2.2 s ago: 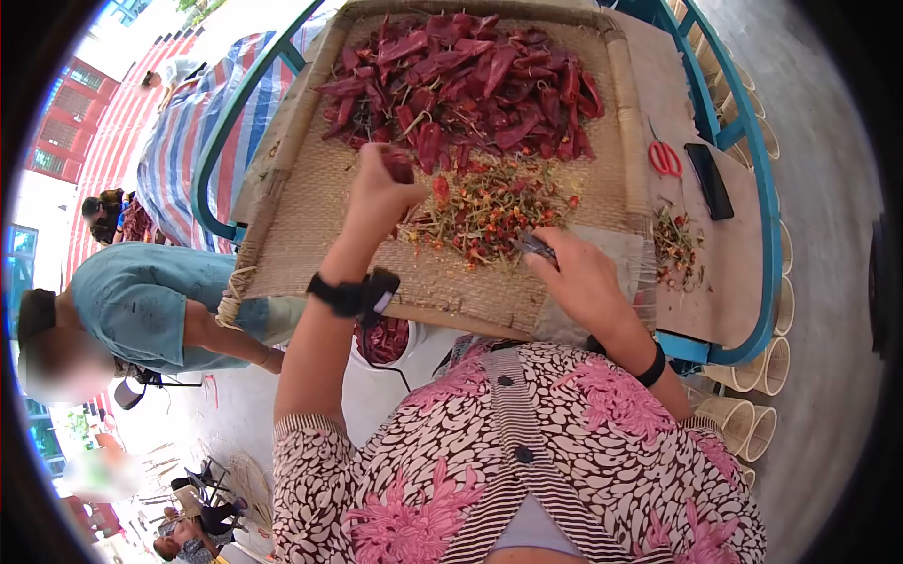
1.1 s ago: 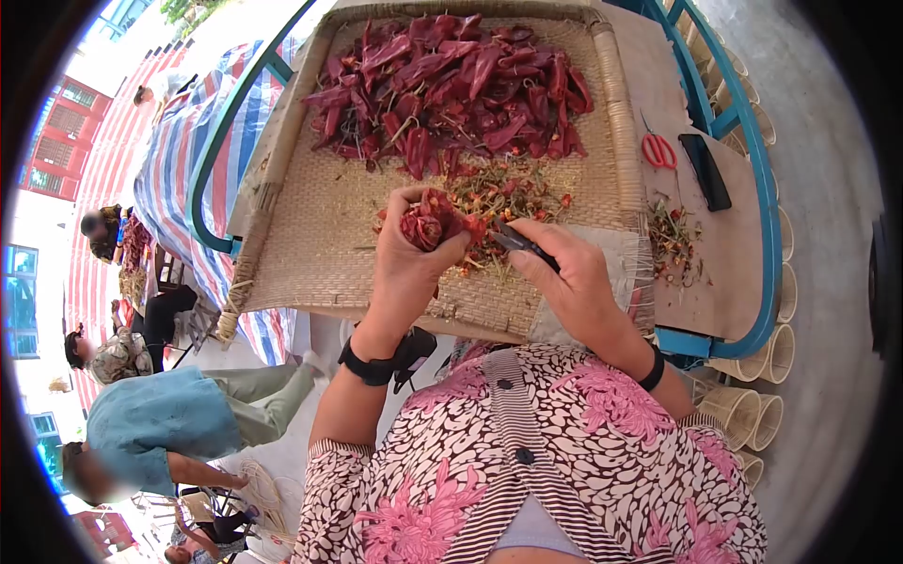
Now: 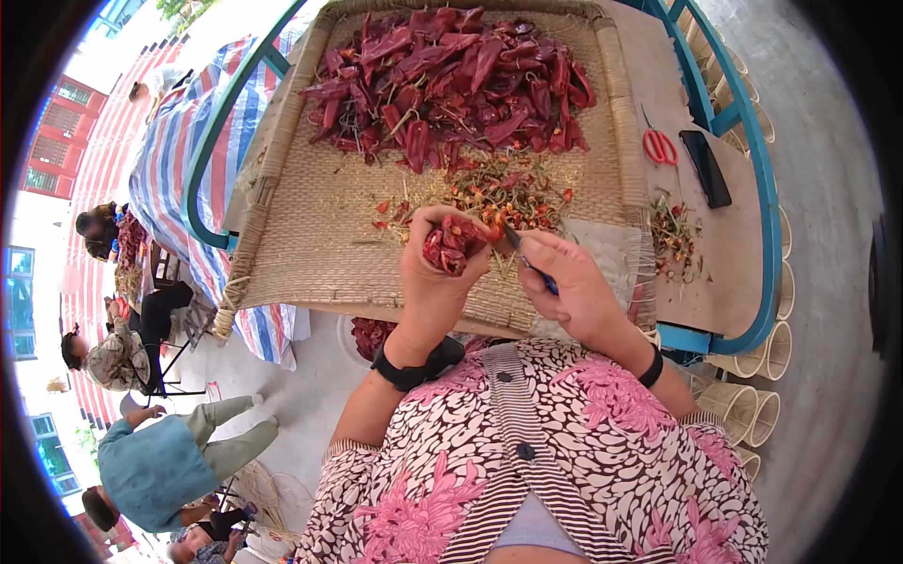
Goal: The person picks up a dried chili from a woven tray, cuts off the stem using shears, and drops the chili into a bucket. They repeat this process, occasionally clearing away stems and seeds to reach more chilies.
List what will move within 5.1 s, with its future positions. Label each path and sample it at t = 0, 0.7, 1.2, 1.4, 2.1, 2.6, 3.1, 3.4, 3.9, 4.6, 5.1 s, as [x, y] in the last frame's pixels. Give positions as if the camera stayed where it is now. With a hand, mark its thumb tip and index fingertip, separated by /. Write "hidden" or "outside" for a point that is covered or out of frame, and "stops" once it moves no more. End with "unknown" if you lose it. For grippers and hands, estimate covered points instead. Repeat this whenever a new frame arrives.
small blue-handled shears: [525, 257] [526, 252] [527, 250] [535, 258] [529, 257] [535, 264] [555, 243] [549, 245] [537, 244] [531, 243] [535, 265]
bunch of dried red chilies: [451, 244] [300, 333] [344, 361] [350, 349] hidden hidden hidden hidden hidden hidden hidden
dried red chili with long pale stem: hidden hidden hidden hidden hidden hidden [443, 141] [452, 200] [469, 236] [491, 237] [492, 239]
left hand: [488, 249]/[463, 219] [316, 323]/[299, 317] [346, 346]/[345, 346] [346, 343]/[347, 342] [370, 275]/[354, 234] [429, 156]/[427, 139] [443, 163]/[430, 149] [459, 210]/[465, 184] [467, 228]/[473, 217] [495, 239]/[493, 234] [485, 243]/[484, 237]
right hand: [531, 240]/[508, 248] [552, 260]/[550, 234] [537, 261]/[528, 237] [540, 268]/[531, 239] [529, 270]/[526, 235] [534, 280]/[525, 233] [547, 261]/[545, 225] [540, 257]/[538, 216] [533, 257]/[531, 221] [528, 256]/[530, 222] [547, 246]/[522, 251]

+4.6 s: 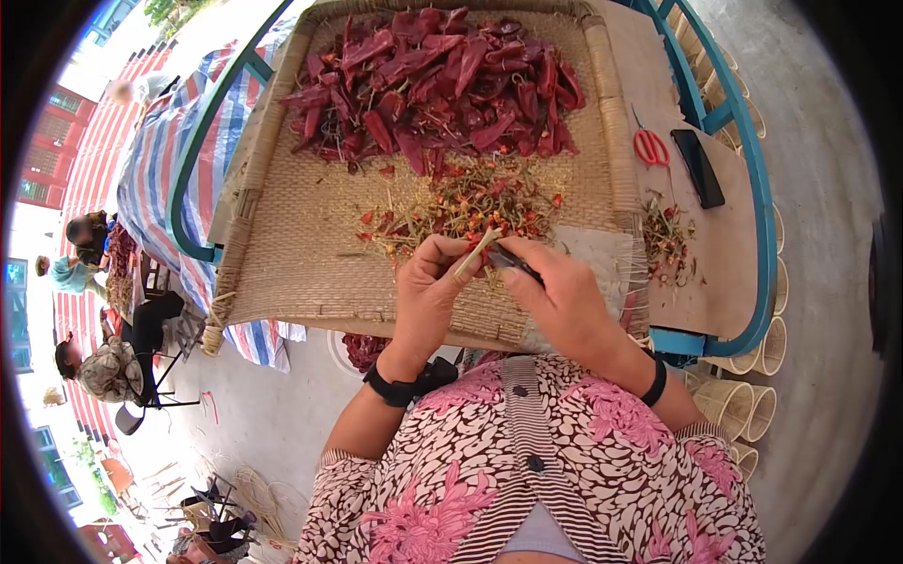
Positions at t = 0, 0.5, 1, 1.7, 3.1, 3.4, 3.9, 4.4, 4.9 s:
small blue-handled shears: [512, 261] [516, 285] [514, 251] [521, 279] [545, 257] [524, 243] [509, 261] [503, 269] [491, 273]
dried red chili with long pale stem: [470, 254] [469, 259] [477, 256] [476, 258] hidden hidden hidden hidden [459, 291]
dried red chili: hidden hidden hidden hidden [371, 117] [394, 162] [447, 262] [445, 267] [475, 264]
long pointed dried red chili: hidden hidden hidden hidden hidden [455, 92] [512, 193] [535, 231] [522, 209]
left hand: [474, 256]/[472, 251] [462, 263]/[461, 256] [487, 251]/[490, 246] [470, 262]/[474, 244] [383, 123]/[362, 131] [407, 173]/[395, 164] [466, 275]/[459, 271] [463, 280]/[460, 268] [468, 286]/[468, 267]
right hand: [508, 275]/[511, 237] [527, 266]/[502, 271] [513, 269]/[524, 233] [531, 259]/[503, 285] [545, 243]/[524, 252] [533, 244]/[514, 250] [505, 271]/[509, 259] [500, 280]/[498, 267] [503, 272]/[492, 279]

